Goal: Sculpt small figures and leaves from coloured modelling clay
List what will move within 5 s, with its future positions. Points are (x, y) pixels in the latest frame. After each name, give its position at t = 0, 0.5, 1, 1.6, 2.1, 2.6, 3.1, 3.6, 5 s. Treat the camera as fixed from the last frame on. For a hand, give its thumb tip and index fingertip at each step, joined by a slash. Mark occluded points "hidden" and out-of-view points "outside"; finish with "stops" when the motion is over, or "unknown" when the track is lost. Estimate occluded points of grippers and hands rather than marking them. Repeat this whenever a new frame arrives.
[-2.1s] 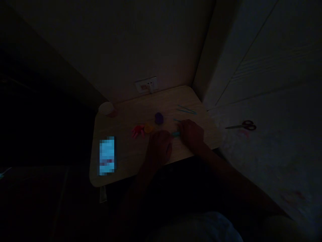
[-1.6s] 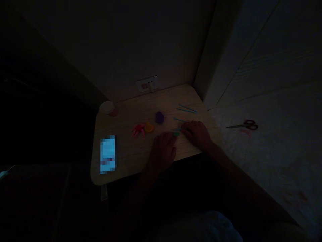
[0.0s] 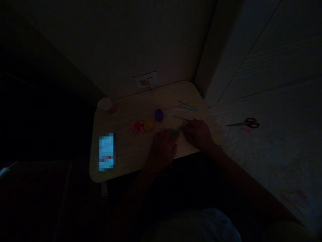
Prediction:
left hand: (176, 145)/(180, 134) (176, 145)/(180, 134) (176, 145)/(180, 134) (176, 145)/(180, 134) (176, 145)/(180, 133) (174, 146)/(179, 134) (174, 146)/(180, 134) (177, 151)/(178, 137) (188, 149)/(182, 131)

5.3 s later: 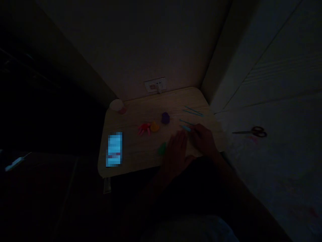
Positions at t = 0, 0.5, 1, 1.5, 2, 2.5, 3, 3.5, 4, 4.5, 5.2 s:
light blue sculpting tool: (187, 128) (188, 129) (188, 129) (186, 134) (182, 137) (182, 137) (183, 138) (181, 138) (180, 137) (181, 136) (181, 134)
left hand: (194, 156)/(188, 136) (194, 157)/(186, 135) (192, 156)/(187, 135) (183, 150)/(180, 135) (183, 148)/(179, 134) (183, 148)/(180, 135) (183, 148)/(179, 136) (183, 148)/(179, 137) (182, 147)/(178, 135) (182, 148)/(180, 135) (181, 148)/(182, 136)
right hand: (192, 131)/(189, 131) (192, 131)/(189, 131) (192, 131)/(188, 131) (189, 131)/(188, 134) (184, 135)/(188, 138) (185, 135)/(188, 138) (187, 135)/(190, 137) (184, 134)/(187, 137) (183, 133)/(185, 136) (181, 135)/(183, 137) (182, 136)/(183, 138)

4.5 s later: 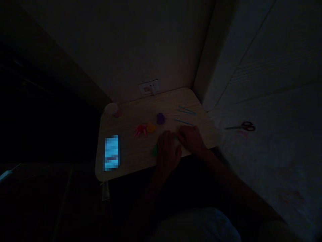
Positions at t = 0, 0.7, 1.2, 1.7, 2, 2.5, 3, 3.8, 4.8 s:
light blue sculpting tool: (176, 135) (177, 133) (181, 129) (180, 138) (179, 135) (176, 135) (176, 131) (175, 132) (179, 130)
left hand: (178, 146)/(176, 134) (178, 146)/(177, 135) (176, 146)/(174, 138) (175, 146)/(173, 139) (175, 148)/(176, 138) (175, 149)/(177, 138) (178, 150)/(180, 140) (177, 151)/(180, 139) (170, 146)/(176, 136)
right hand: (177, 134)/(179, 136) (178, 135)/(179, 137) (184, 129)/(183, 130) (183, 137)/(182, 137) (184, 138)/(180, 136) (178, 139)/(176, 142) (181, 132)/(178, 132) (179, 131)/(175, 132) (184, 130)/(180, 130)

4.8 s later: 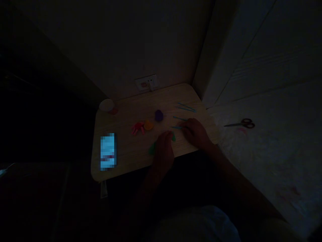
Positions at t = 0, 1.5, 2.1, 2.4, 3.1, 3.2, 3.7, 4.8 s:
light blue sculpting tool: (178, 127) (176, 135) (178, 134) (177, 136) stops
left hand: (169, 144)/(175, 133) (176, 153)/(181, 140) (171, 155)/(174, 146) (171, 156)/(174, 143) (172, 154)/(175, 141) (172, 154)/(175, 141) (171, 154)/(175, 143) (170, 156)/(176, 145)
right hand: (183, 127)/(179, 127) (180, 139)/(179, 142) (183, 135)/(181, 135) (180, 136)/(179, 136) (175, 133)/(180, 132) (175, 133)/(181, 132) (174, 135)/(179, 134) (174, 137)/(180, 136)

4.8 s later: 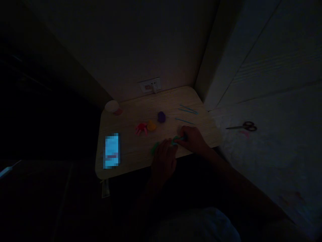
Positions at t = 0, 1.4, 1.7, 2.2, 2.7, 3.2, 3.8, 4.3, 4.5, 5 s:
right hand: (176, 139)/(182, 137) (176, 135)/(183, 135) (176, 134)/(184, 135) (177, 132)/(184, 133) (175, 133)/(183, 133) (175, 133)/(183, 134) (178, 132)/(185, 133) (178, 132)/(185, 132) (178, 132)/(185, 132) (177, 135)/(184, 133)

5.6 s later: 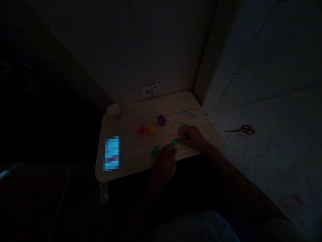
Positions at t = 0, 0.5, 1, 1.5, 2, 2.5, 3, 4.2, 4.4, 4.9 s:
small green clay leaf: (175, 143) (175, 143) (174, 143) (174, 142) (174, 143) (175, 141) (176, 141) (177, 144) (178, 145) (183, 149)
left hand: (172, 159)/(178, 149) (172, 159)/(178, 149) (172, 159)/(179, 149) (172, 159)/(178, 149) (172, 160)/(178, 149) (173, 161)/(180, 150) (174, 159)/(180, 150) (175, 145)/(178, 141) (175, 145)/(179, 138) (181, 149)/(180, 140)
right hand: (177, 139)/(183, 137) (176, 140)/(181, 138) (175, 141)/(181, 139) (174, 142)/(180, 140) (174, 140)/(180, 140) (181, 136)/(182, 137) (179, 136)/(183, 138) (184, 131)/(186, 133) stops

